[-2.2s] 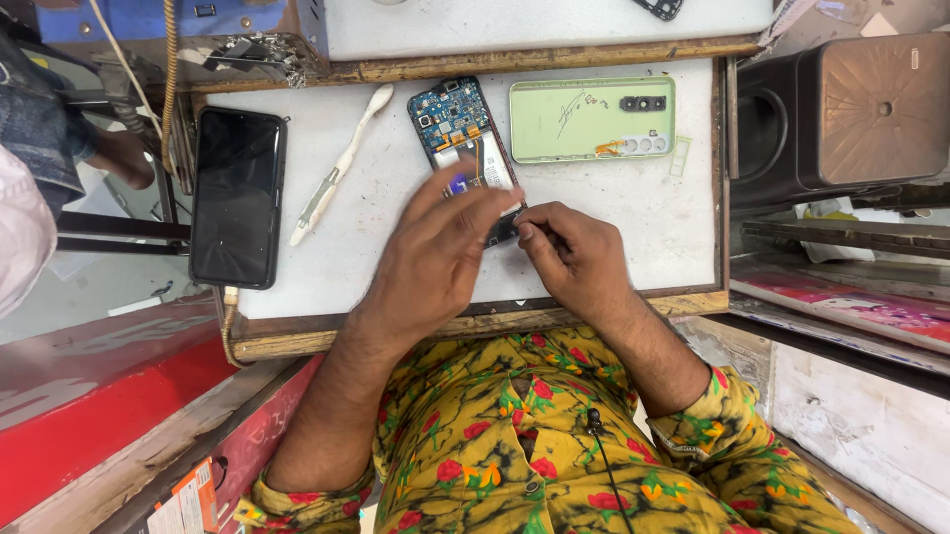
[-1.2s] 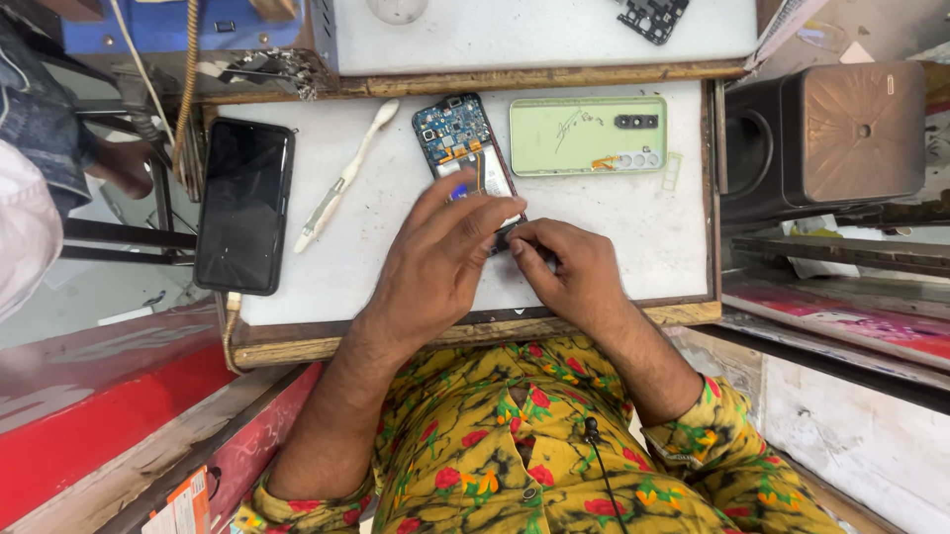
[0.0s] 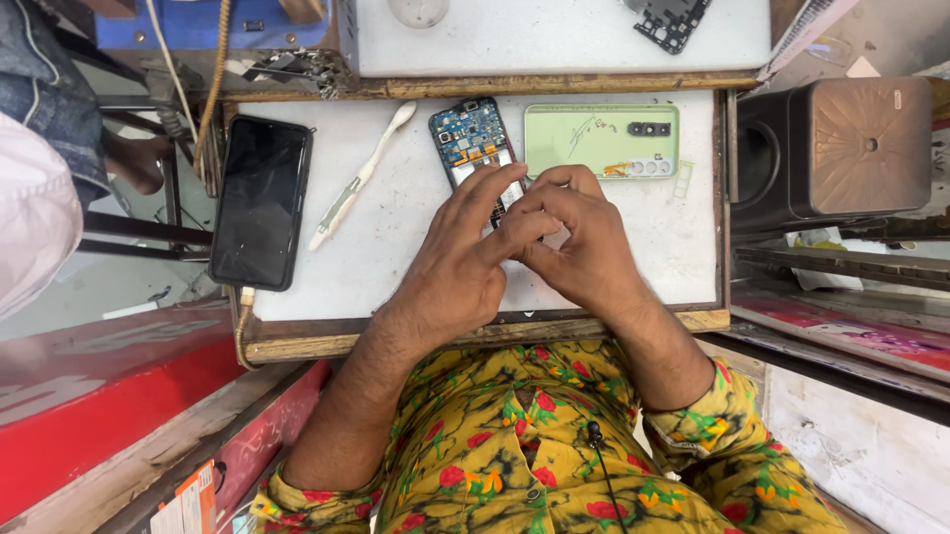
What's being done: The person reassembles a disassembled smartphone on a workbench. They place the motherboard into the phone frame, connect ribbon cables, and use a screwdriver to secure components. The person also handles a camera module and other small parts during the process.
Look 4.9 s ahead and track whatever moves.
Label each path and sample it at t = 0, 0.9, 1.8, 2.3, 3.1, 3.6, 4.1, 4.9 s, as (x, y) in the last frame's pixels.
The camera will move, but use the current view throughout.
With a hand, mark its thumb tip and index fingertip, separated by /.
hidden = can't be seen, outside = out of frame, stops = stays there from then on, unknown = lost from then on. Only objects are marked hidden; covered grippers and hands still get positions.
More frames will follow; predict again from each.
small red-handled screwdriver: hidden hidden hidden hidden (454, 226) (449, 229) (477, 254) (493, 242)
left hand: (487, 258)/(545, 215) (499, 262)/(543, 214) (505, 257)/(543, 220) (501, 259)/(532, 220) (473, 231)/(445, 198) (468, 231)/(427, 197) (498, 261)/(459, 220) (512, 248)/(483, 223)
right hand: (512, 245)/(513, 215) (517, 247)/(513, 187) (518, 250)/(502, 190) (519, 247)/(518, 197) (585, 130)/(598, 126) (550, 238)/(549, 236) (510, 264)/(518, 249) (580, 222)/(575, 214)

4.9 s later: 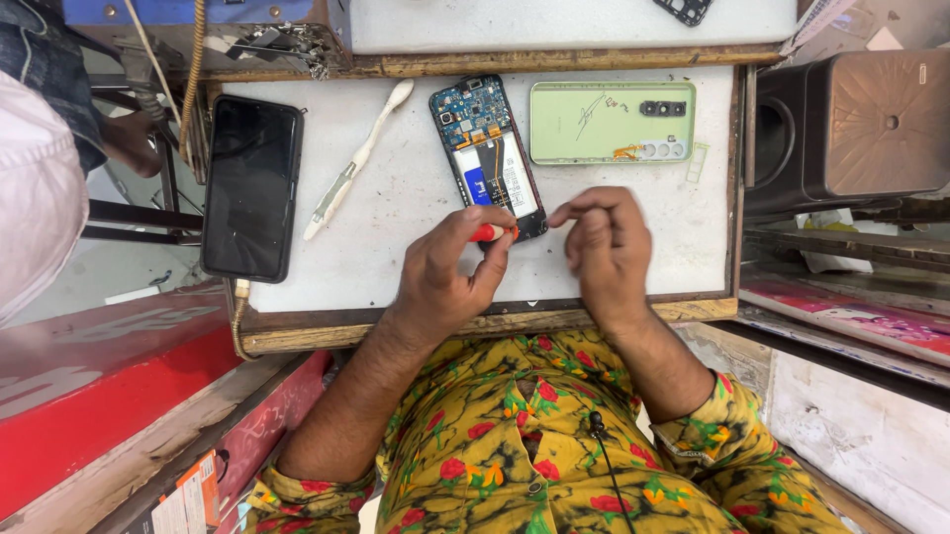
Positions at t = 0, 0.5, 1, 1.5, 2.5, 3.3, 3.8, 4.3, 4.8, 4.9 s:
small red-handled screwdriver: (491, 233) (513, 237) hidden hidden hidden (529, 237) (531, 238) hidden hidden hidden
left hand: (512, 239)/(480, 214) (525, 245)/(510, 214) (528, 252)/(568, 223) (513, 254)/(571, 213) (521, 251)/(582, 222) (529, 254)/(586, 229) (530, 253)/(588, 230) (534, 256)/(588, 232) (532, 267)/(585, 235) (533, 272)/(582, 235)
right hand: (584, 212)/(579, 204) (639, 202)/(610, 224) (622, 209)/(604, 219) (556, 241)/(581, 196) (549, 245)/(560, 174) (560, 246)/(571, 182) (554, 246)/(570, 176) (559, 241)/(578, 179) (565, 248)/(566, 189) (570, 244)/(565, 190)

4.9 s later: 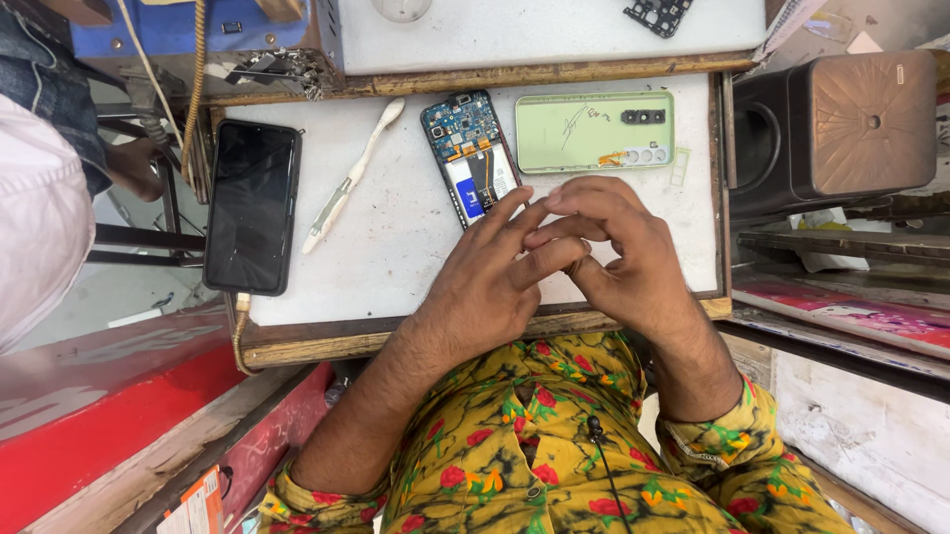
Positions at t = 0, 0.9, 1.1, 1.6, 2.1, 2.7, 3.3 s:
small red-handled screwdriver: hidden hidden hidden (502, 243) (451, 241) stops
left hand: (527, 276)/(573, 238) (537, 271)/(580, 241) (538, 274)/(577, 246) (513, 251)/(495, 229) (476, 244)/(428, 215) stops
right hand: (562, 247)/(554, 195) (554, 246)/(537, 235) (552, 247)/(538, 239) (660, 155)/(652, 150) (598, 126)/(603, 111) (591, 125)/(597, 115) (592, 145)/(603, 160)

